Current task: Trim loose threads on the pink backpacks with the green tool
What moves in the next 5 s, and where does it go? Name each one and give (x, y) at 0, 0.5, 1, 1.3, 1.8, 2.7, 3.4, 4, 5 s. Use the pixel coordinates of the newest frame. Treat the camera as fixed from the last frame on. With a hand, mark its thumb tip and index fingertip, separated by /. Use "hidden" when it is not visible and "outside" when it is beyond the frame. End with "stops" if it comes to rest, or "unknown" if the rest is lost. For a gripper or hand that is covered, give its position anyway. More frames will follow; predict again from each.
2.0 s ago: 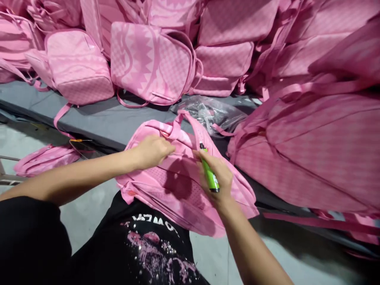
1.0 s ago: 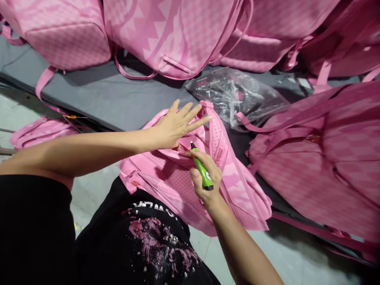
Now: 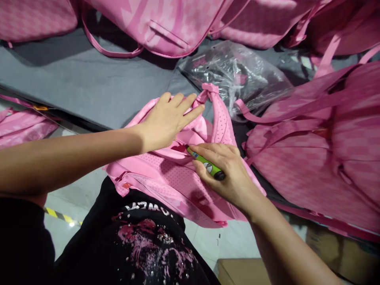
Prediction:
green thread trimming tool: (205, 162) (204, 160) (203, 159) (189, 155) (186, 153) (182, 151) (176, 149) (170, 146) (220, 102)
pink shark-print backpack: (183, 165) (184, 162) (188, 164) (191, 164) (195, 166) (193, 165) (196, 163) (193, 161) (177, 173)
left hand: (181, 135)/(204, 109) (178, 132)/(201, 107) (173, 134)/(195, 101) (167, 137)/(194, 101) (159, 133)/(196, 104) (153, 130)/(182, 91) (151, 123)/(182, 91) (150, 124)/(180, 92) (147, 124)/(175, 96)
right hand: (195, 161)/(186, 150) (194, 157)/(188, 150) (190, 156)/(185, 147) (178, 151)/(174, 144) (175, 152)/(171, 142) (170, 148)/(166, 139) (165, 146)/(160, 136) (160, 144)/(155, 135) (219, 76)/(217, 79)

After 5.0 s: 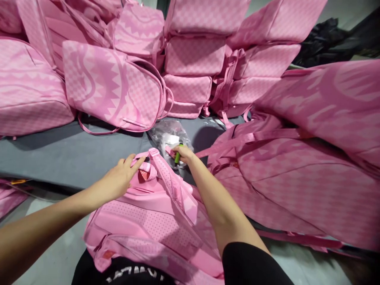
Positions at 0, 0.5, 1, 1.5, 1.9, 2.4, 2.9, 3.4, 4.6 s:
green thread trimming tool: (178, 155) (182, 155) (183, 165) (184, 191) (167, 221) (158, 206) (159, 193) (140, 201) (177, 238)
pink shark-print backpack: (156, 223) (160, 220) (161, 225) (153, 251) (145, 264) (145, 248) (148, 244) (148, 237) (160, 259)
small black tag: hidden hidden hidden (160, 192) (139, 211) (140, 194) (142, 184) (131, 195) hidden
left hand: (126, 181)/(143, 159) (125, 179)/(144, 158) (125, 182)/(145, 157) (153, 191)/(155, 188) (128, 212)/(138, 214) (120, 207)/(106, 187) (123, 204)/(106, 180) (122, 204)/(108, 184) (114, 209)/(112, 197)
right hand: (171, 141)/(171, 142) (177, 159)/(181, 153) (182, 160)/(178, 160) (162, 192)/(168, 195) (154, 207)/(146, 209) (158, 197)/(142, 198) (159, 187)/(147, 184) (138, 200)/(139, 200) (177, 244)/(177, 239)

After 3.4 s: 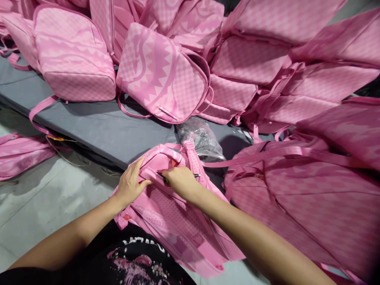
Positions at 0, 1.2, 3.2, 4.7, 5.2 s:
green thread trimming tool: (167, 180) (196, 219) hidden (193, 174) (240, 211)
pink shark-print backpack: (177, 208) (183, 218) outside stops
pink shark-print backpack: (163, 74) (163, 74) (173, 82) (156, 177) (159, 193)
left hand: (150, 178)/(146, 157) (145, 180)/(140, 171) (200, 114)/(207, 95) outside (158, 186)/(154, 165)
right hand: (167, 179)/(165, 180) (196, 223)/(195, 220) (203, 198)/(194, 184) (196, 173)/(186, 158) (234, 205)/(236, 193)

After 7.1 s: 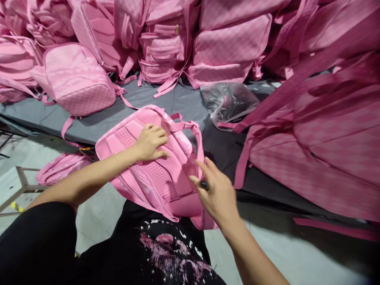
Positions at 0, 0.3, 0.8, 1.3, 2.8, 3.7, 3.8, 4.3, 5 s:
green thread trimming tool: (204, 184) (230, 158) (217, 157) (212, 156) (245, 206) (187, 170) (186, 181) (189, 170) (188, 172)
pink shark-print backpack: (153, 165) (161, 156) (155, 146) (151, 146) (156, 156) (189, 185) (189, 184) (189, 181) (186, 177)
left hand: (175, 157)/(165, 144) (194, 155)/(192, 145) (189, 158)/(186, 151) (187, 156)/(186, 152) (188, 176)/(176, 163) (177, 145)/(185, 117) (177, 146)/(188, 119) (174, 154)/(187, 122) (176, 150)/(187, 122)
right hand: (196, 176)/(199, 161) (240, 154)/(225, 144) (204, 149)/(205, 152) (198, 149)/(201, 151) (213, 186)/(223, 168) (177, 166)/(176, 158) (175, 174)/(174, 166) (178, 170)/(177, 160) (180, 171)/(177, 161)

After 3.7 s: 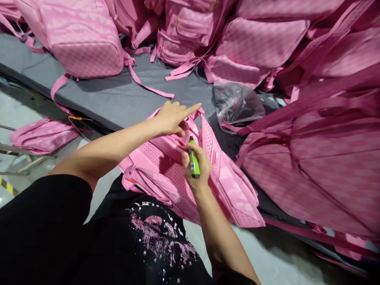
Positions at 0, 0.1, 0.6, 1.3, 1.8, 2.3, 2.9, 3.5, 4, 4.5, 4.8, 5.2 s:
green thread trimming tool: (194, 158) (191, 168) (195, 158) (193, 160) (201, 154) (195, 144) (193, 153) (193, 152) (189, 150) stops
pink shark-print backpack: (190, 173) (191, 172) (190, 169) (188, 165) (188, 160) (184, 159) (179, 157) (180, 157) (179, 154) stops
left hand: (184, 133)/(201, 105) (184, 134)/(203, 108) (177, 141)/(202, 111) (180, 138)/(201, 111) (181, 136)/(199, 108) (187, 133)/(198, 108) (183, 130)/(209, 111) (190, 132)/(209, 112) stops
right hand: (184, 152)/(186, 144) (180, 160)/(182, 152) (182, 157)/(185, 147) (183, 158)/(184, 147) (188, 148)/(191, 142) (186, 144)/(183, 140) (190, 153)/(184, 147) (187, 150)/(182, 149) (184, 148)/(182, 146) (182, 147)/(181, 145) (183, 146)/(181, 145) (186, 150)/(181, 146)

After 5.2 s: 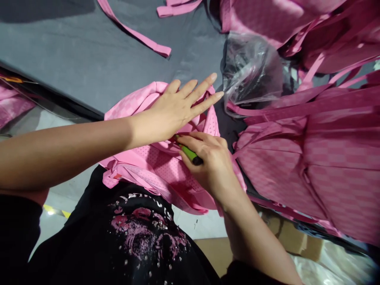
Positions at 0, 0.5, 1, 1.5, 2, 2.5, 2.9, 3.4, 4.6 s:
green thread trimming tool: (189, 152) (189, 151) (188, 151) (176, 148) (169, 154) (171, 147) (166, 144) (166, 144) (164, 141)
pink shark-print backpack: (172, 154) (171, 154) (174, 154) (186, 164) (188, 172) (191, 169) (189, 166) (187, 164) (187, 163)
left hand: (186, 123)/(222, 93) (178, 116)/(220, 94) (185, 127)/(223, 94) (159, 133)/(193, 67) (147, 129)/(189, 80) (146, 121)/(188, 84) (148, 117)/(186, 85) (147, 115)/(184, 85) (148, 114)/(185, 85)
right hand: (183, 151)/(176, 144) (188, 152)/(180, 149) (184, 150)/(177, 147) (171, 149)/(165, 139) (163, 153)/(159, 147) (163, 146)/(159, 137) (161, 142)/(158, 132) stops

